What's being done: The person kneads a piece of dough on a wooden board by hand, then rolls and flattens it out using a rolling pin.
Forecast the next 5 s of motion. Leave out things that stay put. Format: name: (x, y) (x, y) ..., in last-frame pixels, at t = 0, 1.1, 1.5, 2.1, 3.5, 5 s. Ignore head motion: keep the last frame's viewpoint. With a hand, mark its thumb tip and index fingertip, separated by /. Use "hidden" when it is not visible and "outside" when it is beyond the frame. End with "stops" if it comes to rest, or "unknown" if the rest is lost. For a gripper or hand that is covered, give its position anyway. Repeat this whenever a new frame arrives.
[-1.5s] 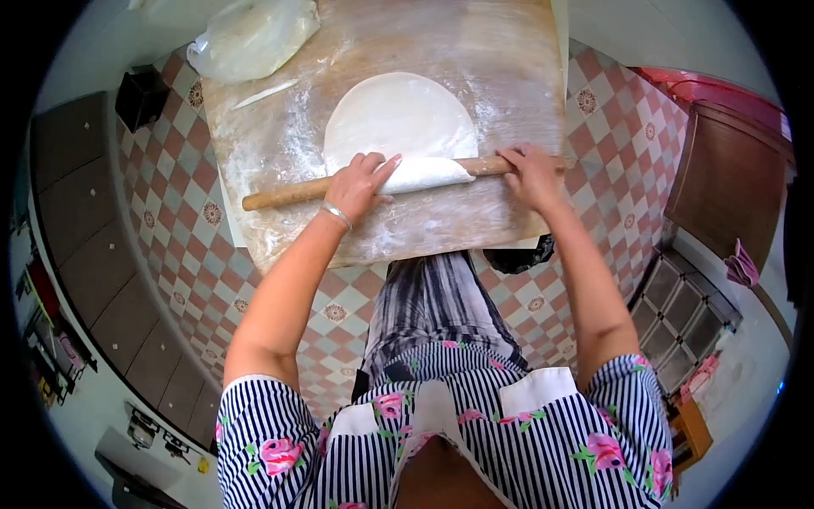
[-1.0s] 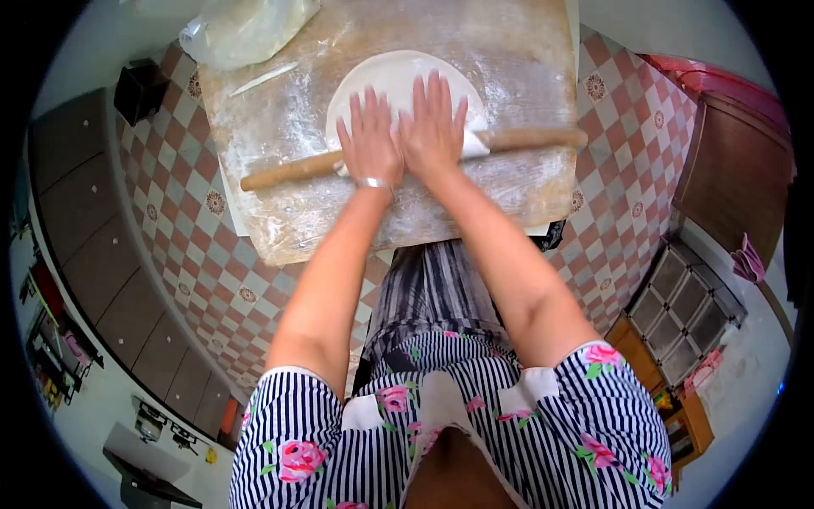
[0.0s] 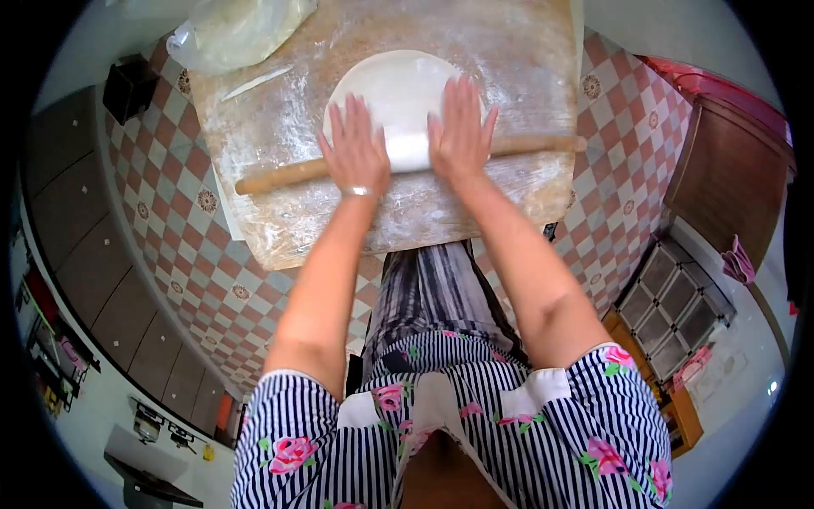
long wooden rolling pin: (410, 155) (410, 139) (403, 124) (407, 136) (393, 133) (395, 113)
round white dough sheet: (403, 115) (404, 103) (400, 91) (398, 101) (391, 93) (390, 92)
left hand: (376, 130)/(361, 100) (395, 114)/(381, 85) (360, 86)/(338, 55) (329, 118)/(305, 94) (377, 146)/(377, 103) (326, 79)/(309, 51)
right hand: (430, 117)/(455, 83) (404, 108)/(418, 68) (434, 66)/(459, 33) (468, 80)/(491, 54) (426, 130)/(402, 103) (431, 49)/(452, 10)

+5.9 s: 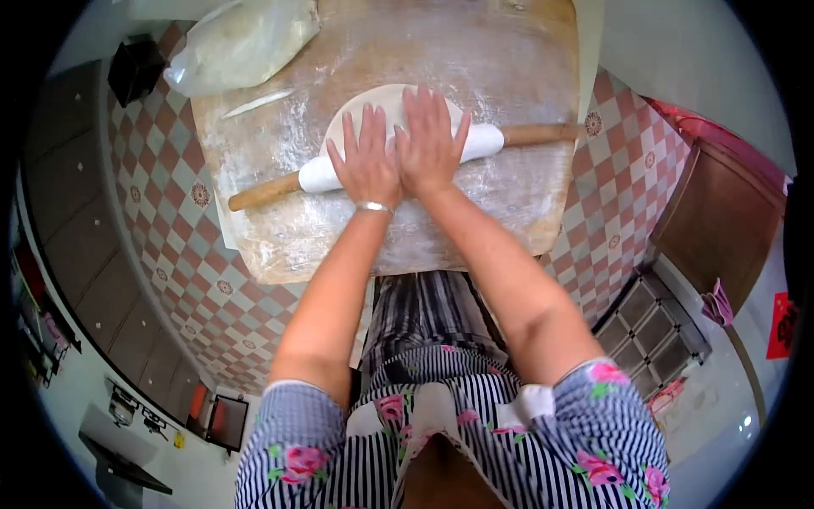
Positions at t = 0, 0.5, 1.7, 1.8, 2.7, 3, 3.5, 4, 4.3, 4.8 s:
long wooden rolling pin: (404, 157) (402, 145) (400, 125) (402, 134) (411, 165) (407, 145) (408, 136) (403, 138) (406, 148) (408, 149)
round white dough sheet: (399, 137) (395, 127) (393, 113) (398, 119) (408, 161) (403, 145) (405, 136) (401, 138) (405, 148) (406, 148)
left hand: (388, 127)/(371, 98) (334, 117)/(315, 87) (326, 84)/(307, 59) (328, 106)/(311, 82) (391, 149)/(377, 127) (382, 121)/(372, 88) (355, 126)/(336, 90) (322, 134)/(306, 106) (326, 143)/(321, 145) (395, 136)/(391, 113)
right hand: (391, 118)/(412, 79) (436, 89)/(466, 53) (417, 59)/(447, 21) (449, 77)/(477, 44) (420, 130)/(444, 103) (405, 100)/(434, 60) (445, 86)/(477, 52) (467, 85)/(494, 57) (472, 112)/(480, 114) (403, 128)/(422, 98)

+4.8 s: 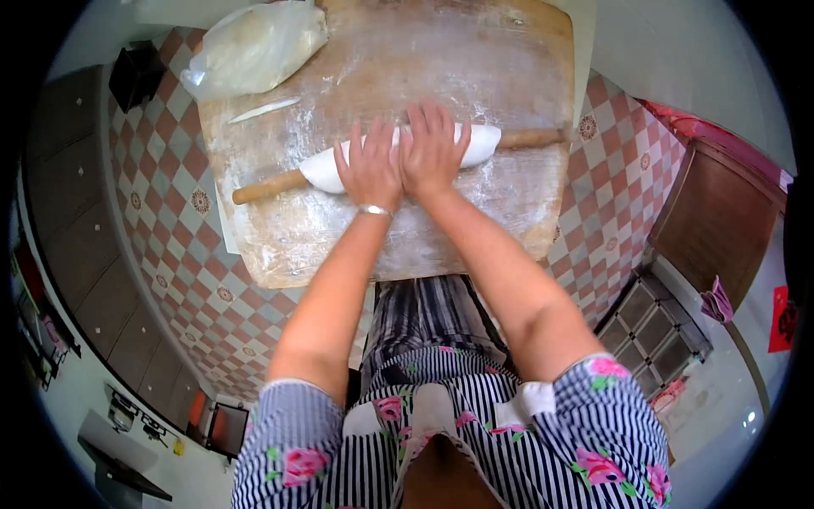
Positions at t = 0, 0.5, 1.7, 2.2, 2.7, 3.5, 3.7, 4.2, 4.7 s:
long wooden rolling pin: (402, 155) (399, 134) (401, 142) (401, 137) (401, 153) (403, 145) (404, 142) (402, 122) (414, 111)
round white dough sheet: (401, 154) (397, 131) (398, 137) (399, 126) (401, 137) (402, 143) (404, 140) (401, 121) (410, 115)
left hand: (390, 142)/(385, 120) (343, 119)/(329, 91) (353, 106)/(322, 79) (326, 110)/(298, 81) (313, 149)/(285, 122) (375, 128)/(359, 93) (357, 129)/(340, 94) (330, 131)/(313, 98) (358, 170)/(350, 147)
right hand: (397, 134)/(415, 105) (433, 86)/(461, 53) (415, 92)/(447, 57) (456, 90)/(487, 59) (484, 115)/(505, 101) (417, 115)/(446, 74) (444, 107)/(473, 70) (478, 86)/(492, 55) (477, 77)/(499, 59)

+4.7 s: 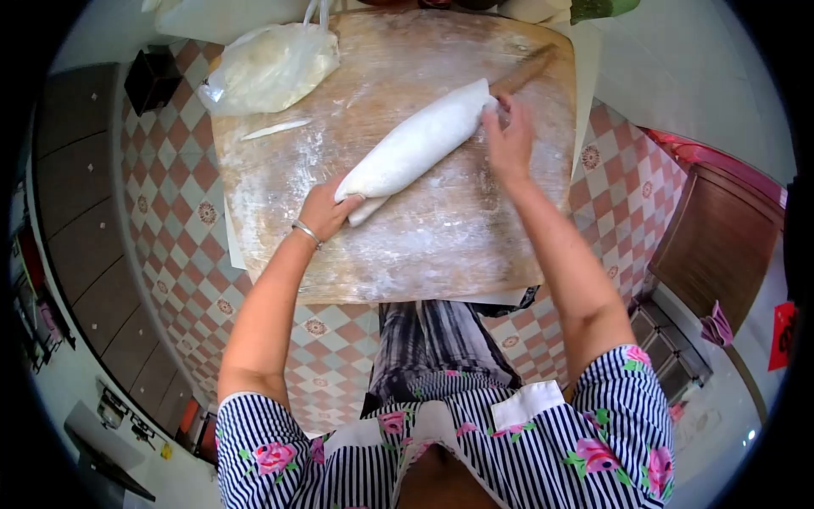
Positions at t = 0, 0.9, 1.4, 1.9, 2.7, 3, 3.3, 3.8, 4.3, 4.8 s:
long wooden rolling pin: (420, 143) (472, 181) (523, 195) (553, 175) (545, 174) (546, 175) (542, 178) stops
round white dough sheet: (416, 146) (417, 159) (427, 171) (409, 188) stops
left hand: (364, 197)/(357, 174) (357, 161)/(341, 153) (343, 175)/(342, 181) (311, 208)/(302, 202) (259, 59)/(257, 56) (251, 49)/(247, 50) (332, 133)/(334, 124) (433, 179)/(412, 137) (481, 159)/(467, 121) (383, 143)/(353, 117)
right hand: (481, 111)/(503, 93) (458, 183)/(477, 153) (499, 210)/(534, 204) (535, 192)/(557, 186) (525, 192)/(549, 188) stops

